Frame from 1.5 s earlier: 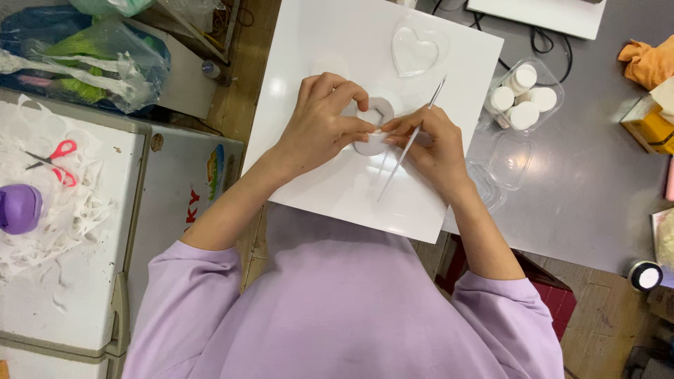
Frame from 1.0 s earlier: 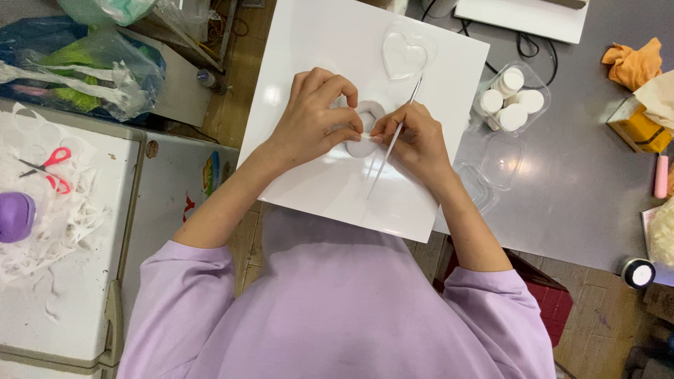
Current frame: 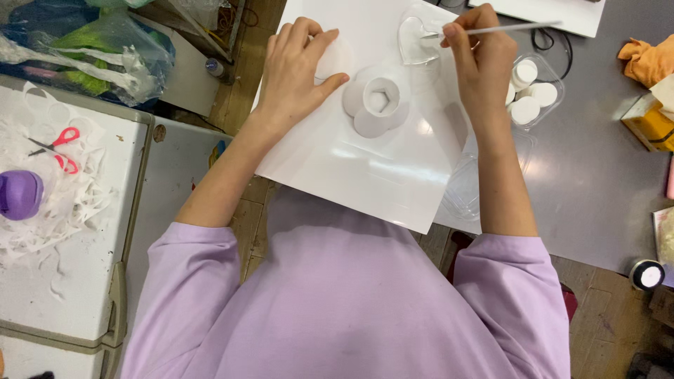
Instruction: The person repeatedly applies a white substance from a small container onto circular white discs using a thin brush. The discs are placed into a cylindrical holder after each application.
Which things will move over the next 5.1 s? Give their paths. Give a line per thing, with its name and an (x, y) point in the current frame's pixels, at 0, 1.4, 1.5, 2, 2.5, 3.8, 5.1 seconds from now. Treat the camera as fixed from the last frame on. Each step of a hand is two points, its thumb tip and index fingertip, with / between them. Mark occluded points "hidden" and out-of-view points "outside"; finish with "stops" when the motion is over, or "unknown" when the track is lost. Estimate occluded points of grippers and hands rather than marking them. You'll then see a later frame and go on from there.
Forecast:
thin white paintbrush: (492, 29) (469, 143) (467, 144) (471, 144) (451, 156) (433, 135) (404, 122)
white paper disc: hidden hidden hidden (322, 58) (374, 123) (381, 133) (365, 123)
left hand: (353, 80)/(341, 33) (335, 73)/(325, 36) (337, 72)/(323, 32) (324, 61)/(318, 43) (366, 124)/(345, 97) (370, 125)/(356, 131) (365, 121)/(359, 114)
right hand: (441, 7)/(447, 22) (456, 118)/(448, 115) (455, 116)/(445, 116) (459, 115)/(446, 117) (417, 142)/(423, 138) (395, 122)/(424, 126) (368, 110)/(390, 112)

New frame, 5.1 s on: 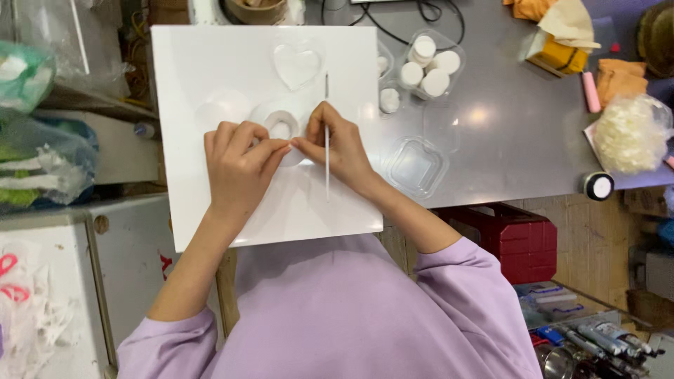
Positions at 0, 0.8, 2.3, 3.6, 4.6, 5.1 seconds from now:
thin white paintbrush: (326, 137) (304, 142) (345, 151) (375, 156) (426, 174) (409, 191)
white paper flower on a metal ring: (280, 128) (278, 132) (293, 143) (296, 158) (296, 158) (294, 141)
white paper disc: hidden hidden hidden (222, 114) (385, 152) (372, 162)
left hand: (290, 148)/(281, 145) (276, 148)/(268, 143) (293, 158)/(288, 155) (241, 119)/(221, 100) (287, 171)/(280, 170) (301, 153)/(300, 110)
right hand: (289, 138)/(309, 132) (292, 136)/(291, 137) (312, 148)/(315, 142) (346, 132)/(341, 129) (396, 145)/(405, 141) (384, 156)/(391, 151)

